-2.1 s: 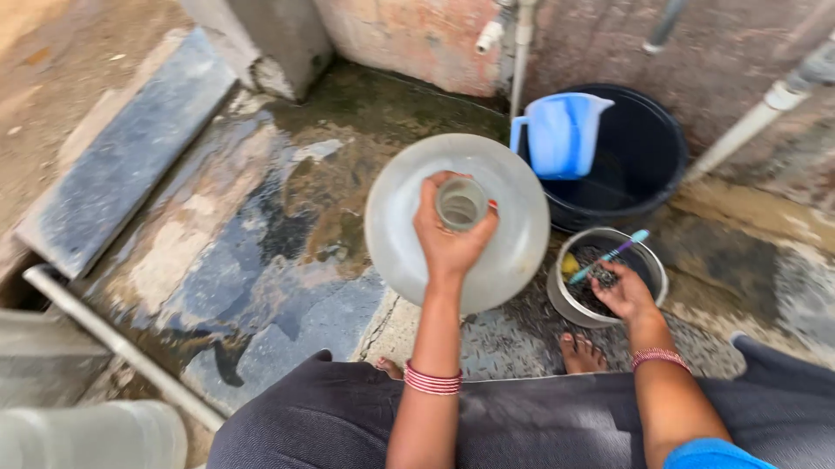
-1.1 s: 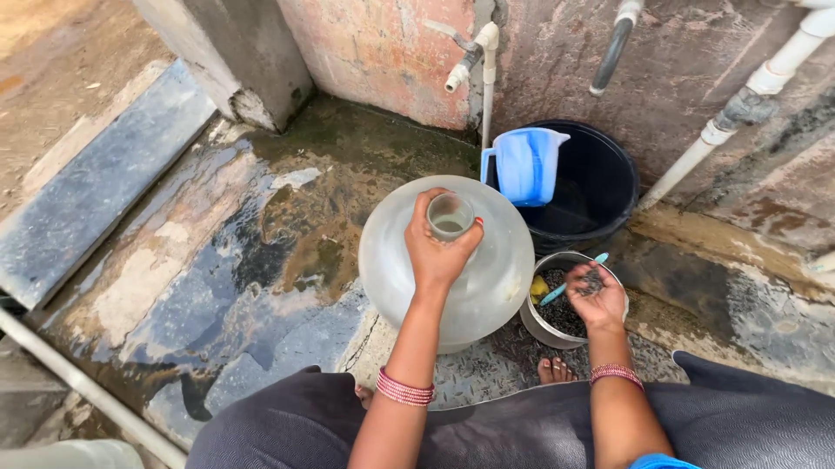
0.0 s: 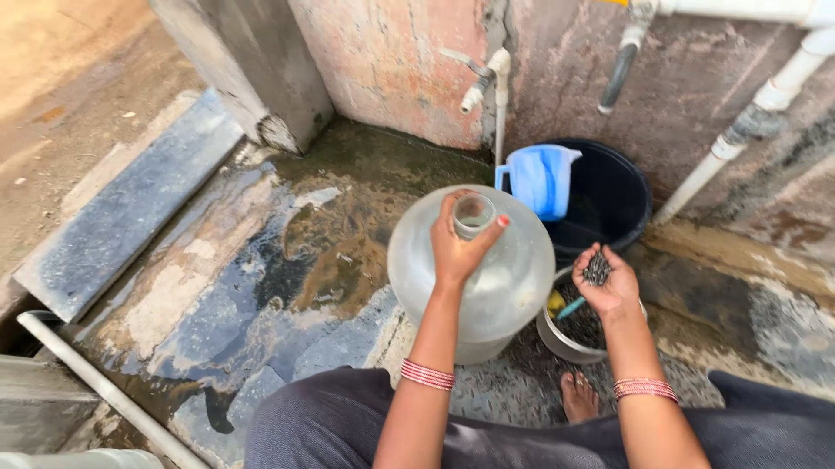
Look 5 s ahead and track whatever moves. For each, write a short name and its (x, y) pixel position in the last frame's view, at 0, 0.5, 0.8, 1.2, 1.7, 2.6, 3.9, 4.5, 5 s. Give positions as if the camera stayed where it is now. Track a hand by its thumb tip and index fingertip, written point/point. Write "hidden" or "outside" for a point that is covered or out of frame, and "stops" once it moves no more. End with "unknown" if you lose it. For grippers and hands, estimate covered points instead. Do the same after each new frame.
large clear plastic water jug: (471, 266) (471, 270) (468, 271) (472, 268) (464, 267) (453, 256) (460, 262) stops
handful of dark gravel: (596, 270) (510, 163) (490, 182) hidden hidden hidden hidden hidden hidden
handful of dark gravel: hidden hidden hidden hidden hidden hidden (602, 315) (573, 216) (479, 180)
left hand: (505, 222)/(476, 196) (448, 203)/(480, 190) (450, 203)/(472, 194) (449, 199)/(469, 191) (426, 204)/(453, 196) (441, 199)/(451, 190) (447, 200)/(459, 193) (455, 201)/(466, 194) (432, 196)/(464, 191)
right hand: (607, 246)/(598, 246) (521, 128)/(506, 137) (494, 147)/(482, 162) (471, 169)/(459, 185) (436, 202)/(432, 192) (590, 324)/(597, 315) (611, 298)/(598, 293) (587, 199)/(578, 197) (489, 155)/(472, 160)

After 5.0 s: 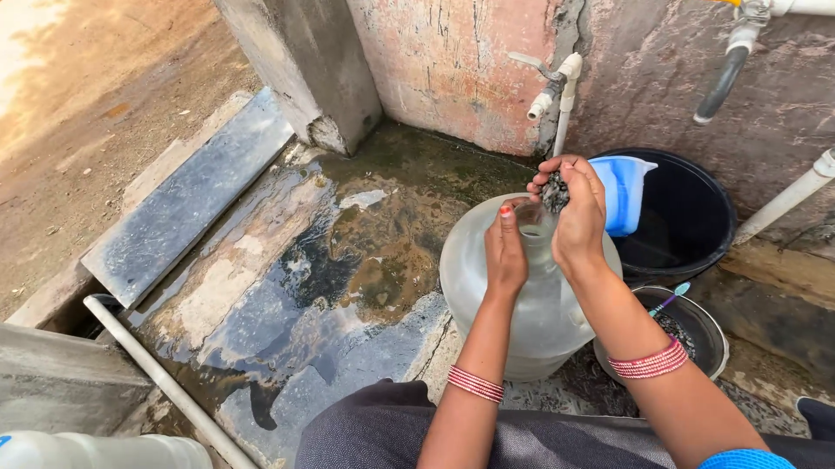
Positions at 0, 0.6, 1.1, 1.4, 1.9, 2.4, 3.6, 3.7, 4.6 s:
large clear plastic water jug: (527, 281) (523, 279) (524, 276) (526, 277) (538, 275) (494, 280) (466, 259) stops
teal and purple toothbrush: (659, 307) (659, 307) (659, 307) (659, 307) (662, 311) (646, 324) (584, 262) (575, 268) (573, 301)
left hand: (503, 209)/(534, 203) (485, 218)/(526, 197) (512, 211)/(531, 204) (515, 212)/(534, 205) (553, 232)/(537, 199) (510, 228)/(479, 210) (564, 263)/(577, 264) (557, 265)/(572, 268) (554, 259)/(587, 278)
right hand: (568, 166)/(549, 171) (525, 200)/(515, 204) (594, 175)/(584, 177) (723, 266)/(710, 270) (642, 312)/(651, 310) (637, 328)/(650, 326) (606, 282)/(599, 272) (640, 244)/(636, 236) (650, 224)/(633, 227)

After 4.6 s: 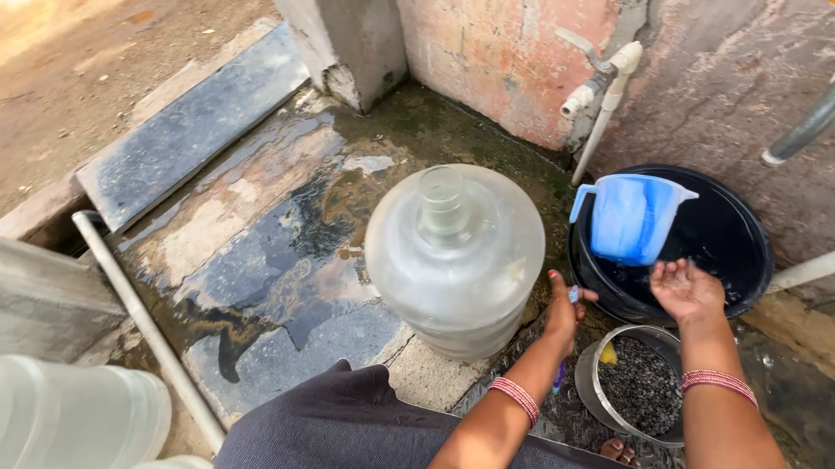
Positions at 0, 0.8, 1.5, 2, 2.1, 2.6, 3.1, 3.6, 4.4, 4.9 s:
large clear plastic water jug: (455, 257) (455, 257) (474, 268) (490, 277) (493, 275) (497, 284) (488, 282) (494, 278) (491, 279) (489, 287)
teal and purple toothbrush: (566, 336) (425, 279) outside (486, 373) (489, 374) (485, 401) (429, 449) outside (536, 412) outside
left hand: (555, 275)/(589, 302) (391, 126)/(406, 130) (493, 266)/(474, 208) (542, 289)/(537, 235) (547, 290)/(540, 234) (543, 300)/(542, 251) (540, 306)/(535, 250) (546, 308)/(525, 245) (535, 315)/(519, 245) (512, 329)/(510, 264)
right hand: (673, 254)/(652, 253) (535, 191)/(541, 184) (591, 217)/(623, 202) (500, 250)/(518, 242) (505, 243)/(523, 239) (496, 251)/(523, 242) (519, 244)/(528, 241) (567, 250)/(564, 246) (523, 265)/(529, 254) (489, 292)/(503, 276)

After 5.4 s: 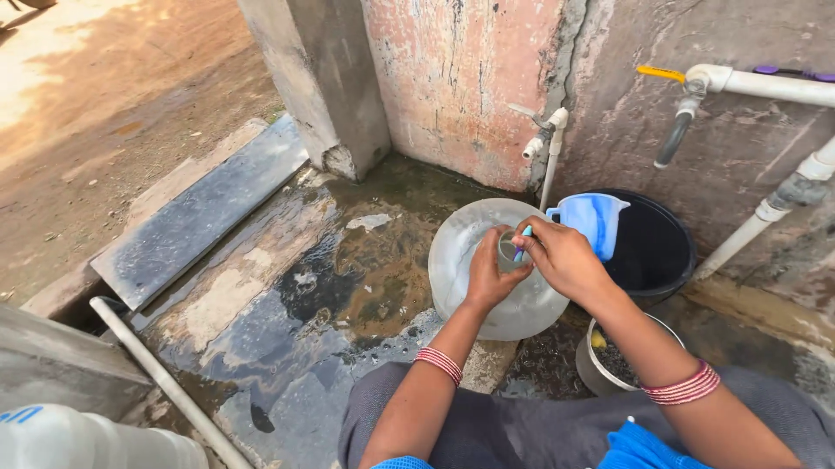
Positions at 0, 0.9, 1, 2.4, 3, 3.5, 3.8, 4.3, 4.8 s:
teal and purple toothbrush: (522, 245) (527, 243) (529, 238) (533, 236) (552, 228) (556, 228) (532, 236) (540, 237) (548, 241)
left hand: (532, 266)/(510, 229) (541, 269)/(535, 234) (540, 271)/(534, 232) (543, 279)/(535, 234) (537, 277)/(529, 241) stops
right hand: (518, 239)/(523, 237) (526, 231)/(529, 228) (526, 226)/(529, 223) (536, 221)/(537, 221) (568, 206)/(563, 207) (567, 208)/(564, 214) (534, 221)/(537, 223) (545, 222)/(547, 226) (557, 225)/(558, 229)

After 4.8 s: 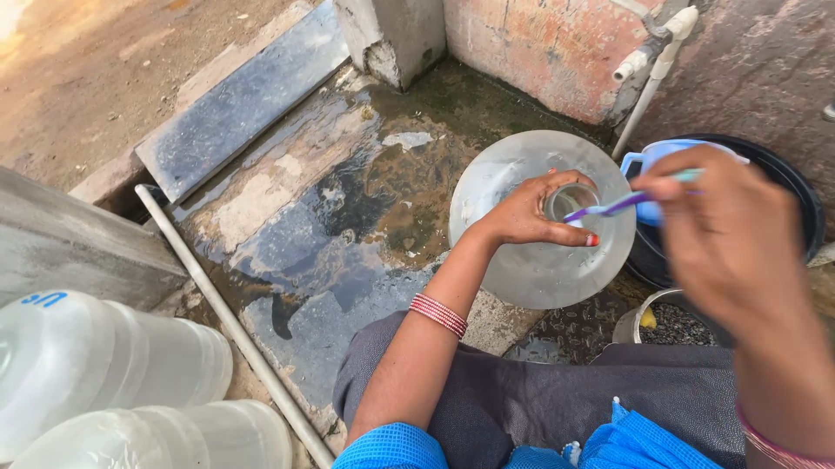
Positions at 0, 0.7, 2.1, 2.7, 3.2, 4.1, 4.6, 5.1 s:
large clear plastic water jug: (543, 219) (545, 218) (550, 218) (552, 218) (554, 222) stops
teal and purple toothbrush: (626, 202) (586, 201) (617, 197) (607, 198) (603, 200) (594, 197) (603, 204) (609, 190)
left hand: (588, 246)/(593, 199) (580, 232)/(582, 170) (589, 243)/(593, 191) (589, 245)/(595, 192) (591, 254)/(603, 193) (589, 255)/(597, 197) (597, 263)/(602, 192) (600, 252)/(601, 193)
right hand: (648, 181)/(646, 186) (586, 185)/(586, 184) (655, 184)/(634, 177) (629, 196)/(629, 180) (612, 181)/(615, 181) (607, 172)/(605, 182) (602, 177)/(606, 181) (627, 157)/(617, 173)

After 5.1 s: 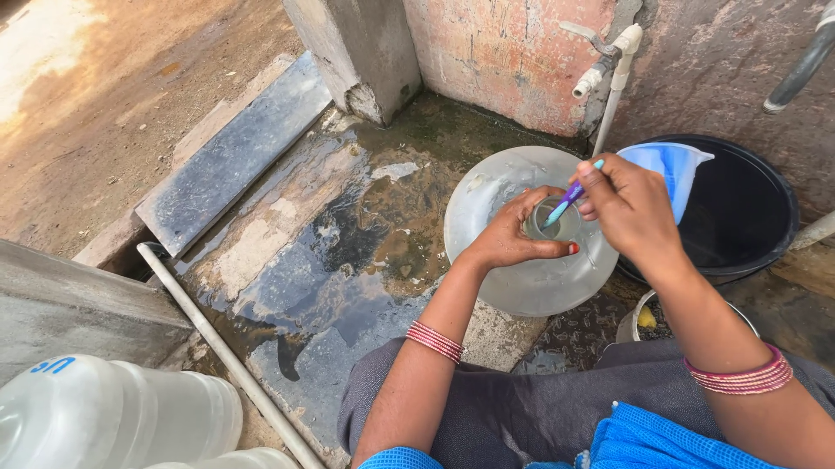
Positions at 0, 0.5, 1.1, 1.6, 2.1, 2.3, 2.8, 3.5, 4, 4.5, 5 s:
teal and purple toothbrush: (570, 197) (564, 203) (581, 209) (547, 216) (573, 197) (564, 206) (565, 212) (546, 214) (545, 213) (552, 212) (556, 213)
left hand: (572, 255)/(568, 200) (567, 253)/(565, 201) (569, 259)/(568, 211) (556, 250)/(550, 184) (567, 251)/(562, 205) (563, 254)/(563, 207) (562, 255)/(564, 205) (555, 255)/(562, 203) (562, 238)/(545, 191) (571, 261)/(576, 191) (564, 255)/(565, 198)
right hand: (581, 165)/(576, 180) (569, 183)/(571, 184) (585, 195)/(583, 193) (547, 205)/(549, 200) (586, 173)/(583, 178) (573, 190)/(574, 189) (572, 198)/(570, 197) (544, 212)/(542, 205) (541, 206)/(538, 197) (554, 202)/(557, 203) (565, 202)/(558, 192)

